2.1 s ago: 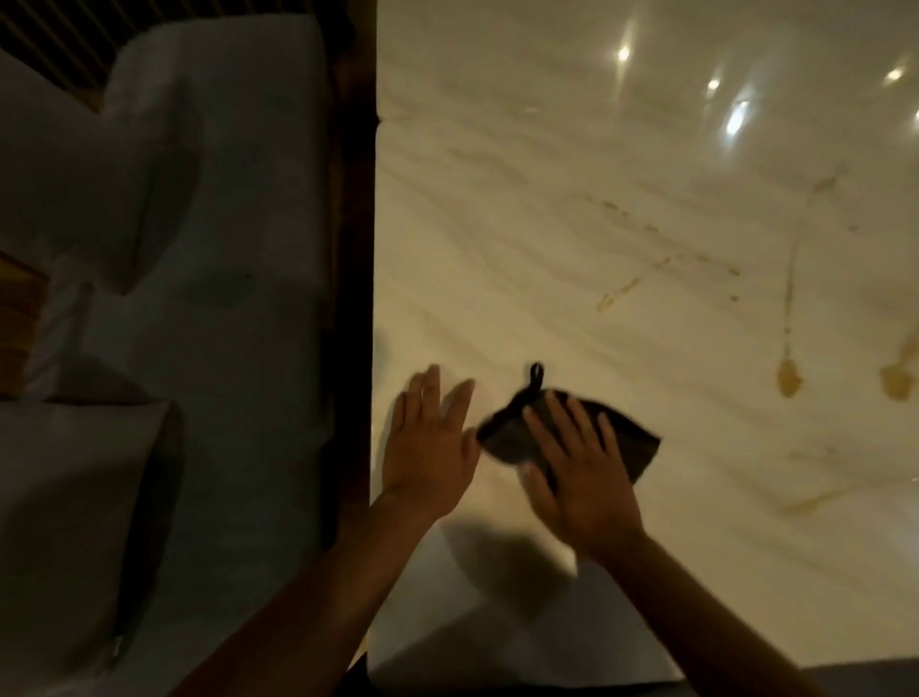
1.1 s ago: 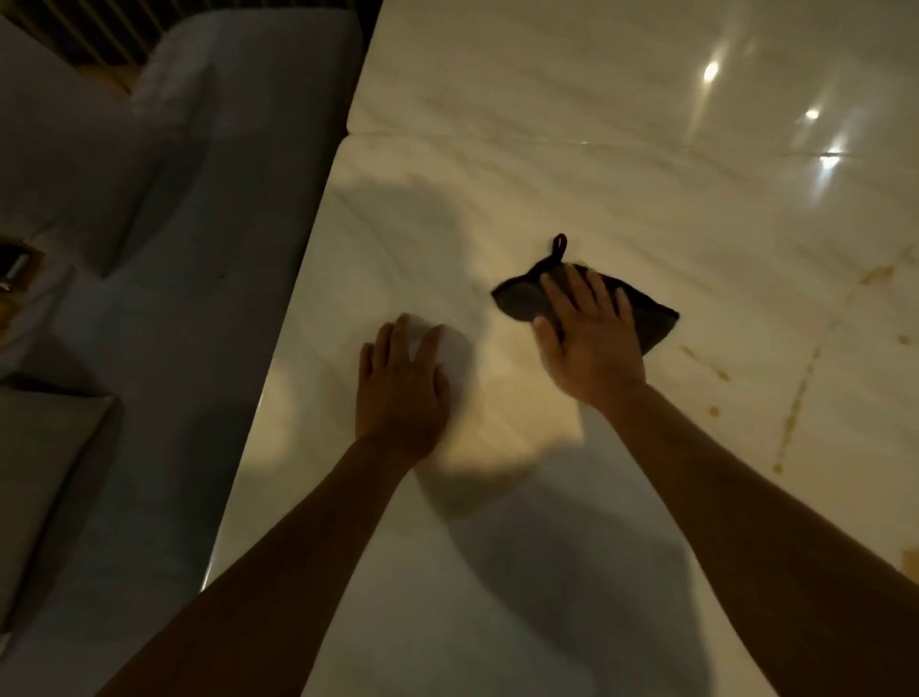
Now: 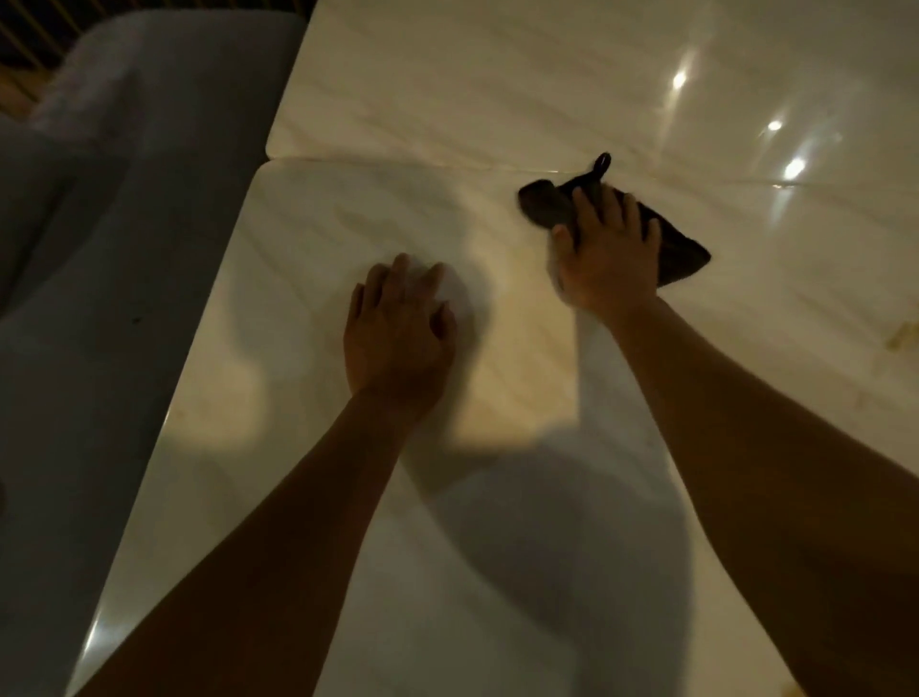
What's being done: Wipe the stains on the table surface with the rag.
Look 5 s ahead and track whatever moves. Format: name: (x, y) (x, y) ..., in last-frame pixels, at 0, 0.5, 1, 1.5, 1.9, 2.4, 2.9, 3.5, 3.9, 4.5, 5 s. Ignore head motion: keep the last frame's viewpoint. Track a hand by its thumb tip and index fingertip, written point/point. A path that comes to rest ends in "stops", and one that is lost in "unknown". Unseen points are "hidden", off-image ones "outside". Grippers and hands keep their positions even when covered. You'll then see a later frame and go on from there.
dark rag with hanging loop: (613, 227) (636, 203) (667, 268) (715, 402) (739, 518) outside outside outside outside outside outside
left hand: (438, 309)/(431, 269) (439, 308)/(429, 272) (444, 312)/(438, 291) (468, 535)/(479, 489) (454, 629)/(470, 573) outside outside outside outside outside outside
right hand: (563, 227)/(582, 194) (582, 201)/(608, 174) (613, 270)/(631, 233) (658, 412)/(671, 359) (677, 534)/(687, 467) outside/(610, 694) outside outside outside outside outside

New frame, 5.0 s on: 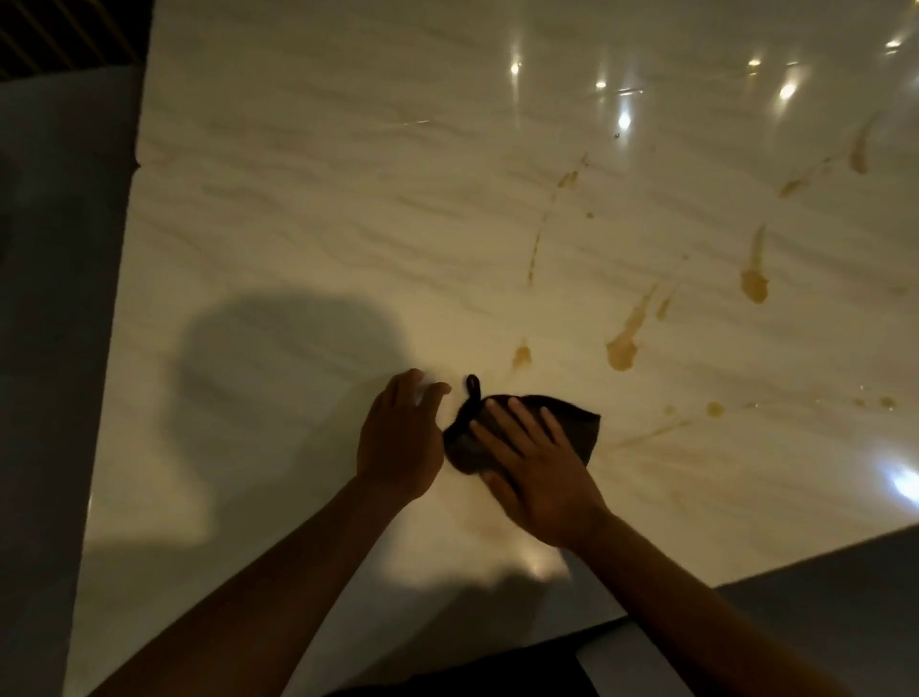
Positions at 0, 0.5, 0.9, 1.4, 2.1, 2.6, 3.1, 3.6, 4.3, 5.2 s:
dark rag with hanging loop: (523, 433) (521, 366) (527, 303) (537, 264) (518, 261) (530, 201) (565, 171) (591, 127) (616, 132) (615, 220)
left hand: (428, 430)/(440, 391) (443, 393)/(435, 367) (450, 369)/(439, 336) (453, 355)/(441, 321) (452, 307)/(440, 280) (461, 251)/(448, 220) (487, 210)/(462, 186) (527, 162)/(501, 137) (541, 157)/(521, 142) (535, 247)/(514, 225)
right hand: (487, 468)/(478, 421) (492, 398)/(481, 359) (500, 329)/(493, 295) (506, 279)/(506, 252) (496, 286)/(485, 258) (502, 214)/(502, 191) (539, 182)/(540, 160) (564, 132)/(565, 114) (595, 139)/(591, 121) (594, 240)/(585, 214)

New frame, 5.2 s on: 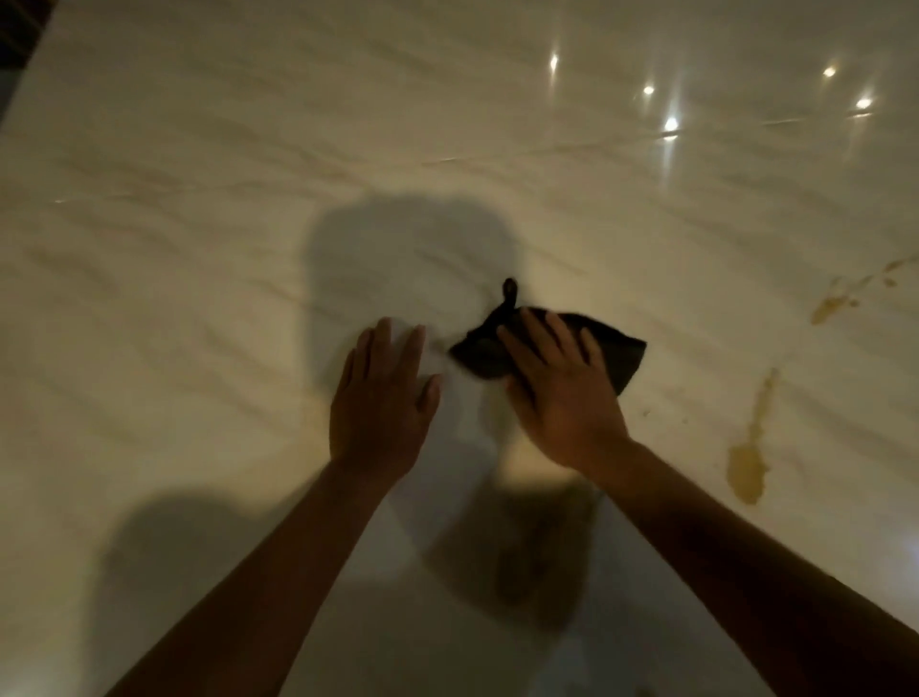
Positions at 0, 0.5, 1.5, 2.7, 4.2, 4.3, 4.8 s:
dark rag with hanging loop: (549, 346) (474, 465) (451, 695) outside (642, 397) (637, 451) (648, 313)
left hand: (430, 376)/(412, 335) (352, 534)/(344, 474) outside/(319, 631) outside/(407, 683) (542, 483)/(519, 423) (538, 480)/(520, 421) (546, 359)/(532, 310)
right hand: (513, 374)/(511, 329) (434, 494)/(436, 437) outside/(413, 636) outside (605, 421)/(596, 376) (604, 485)/(586, 432) (611, 332)/(601, 293)

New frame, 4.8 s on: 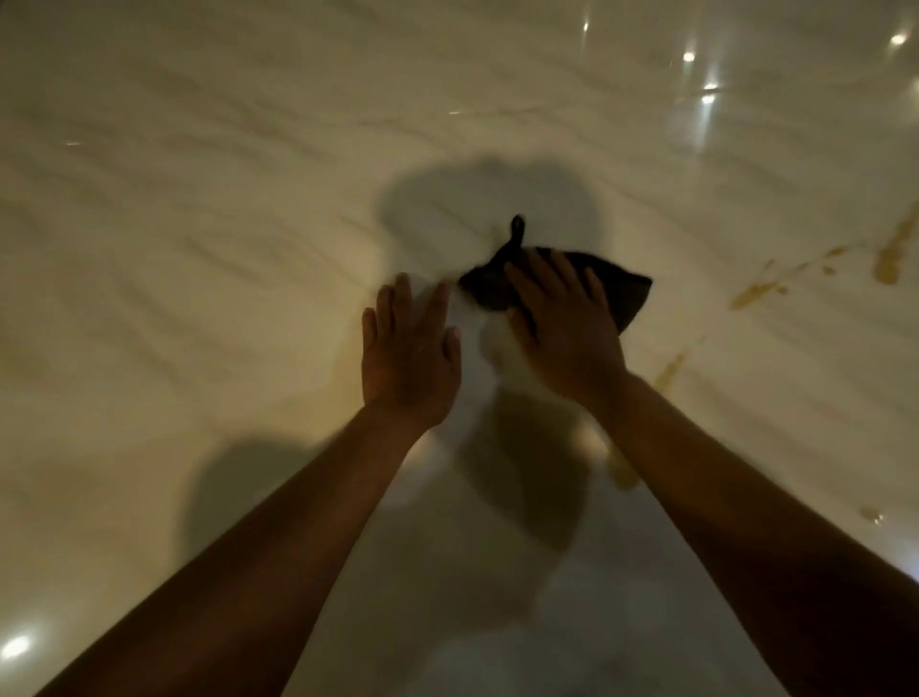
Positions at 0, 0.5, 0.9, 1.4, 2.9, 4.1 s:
dark rag with hanging loop: (557, 287) (575, 166) (674, 121) (654, 211) (688, 549) outside
left hand: (448, 329)/(440, 278) (466, 235)/(453, 193) (473, 212)/(456, 175) (483, 234)/(472, 202) (445, 608)/(455, 530) outside/(484, 660)
right hand: (515, 304)/(515, 265) (531, 174)/(538, 143) (624, 113)/(643, 88) (609, 209)/(623, 176) (634, 556)/(645, 496) outside

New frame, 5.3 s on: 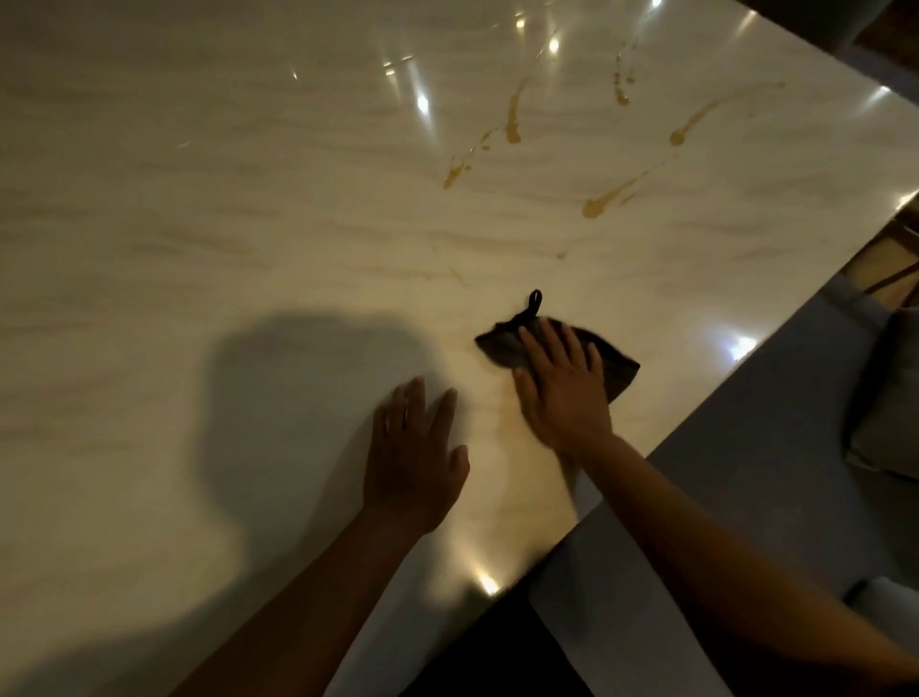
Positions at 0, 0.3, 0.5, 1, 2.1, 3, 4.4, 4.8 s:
dark rag with hanging loop: (557, 356) (559, 310) (559, 226) (521, 206) (443, 133) (360, 119) (510, 142) (544, 175)
left hand: (456, 456)/(444, 401) (483, 361)/(464, 321) (497, 315)/(473, 279) (493, 295)/(463, 260) (418, 234)/(386, 203) (380, 166)/(333, 140) (449, 205)/(413, 183) (474, 247)/(436, 222)
right hand: (523, 367)/(527, 331) (534, 335)/(524, 302) (536, 244)/(531, 221) (502, 221)/(493, 200) (425, 150)/(415, 136) (342, 129)/(327, 114) (489, 154)/(483, 134) (520, 188)/(514, 170)

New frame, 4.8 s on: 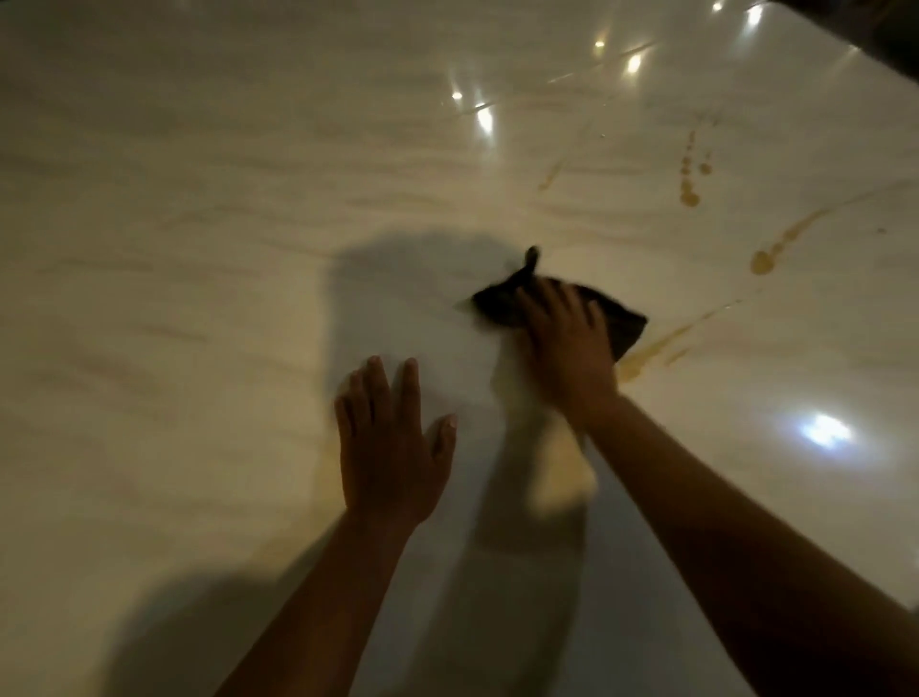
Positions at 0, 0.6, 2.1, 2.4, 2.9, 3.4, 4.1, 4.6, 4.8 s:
dark rag with hanging loop: (561, 313) (618, 425) (813, 483) (714, 501) (681, 372) (659, 307) (558, 163) (518, 118) (439, 142)
left hand: (445, 417)/(405, 368) (496, 556)/(453, 481) (607, 593)/(560, 495) (605, 550)/(566, 466) (600, 401)/(565, 342) (614, 346)/(560, 307) (537, 296)/(489, 268) (451, 213)/(407, 186) (435, 188)/(392, 164)
right hand: (524, 331)/(524, 296) (578, 446)/(578, 396) (759, 475)/(775, 432) (677, 523)/(665, 469) (657, 405)/(634, 365) (642, 338)/(612, 310) (537, 181)/(522, 160) (486, 124)/(481, 106) (416, 153)/(404, 135)

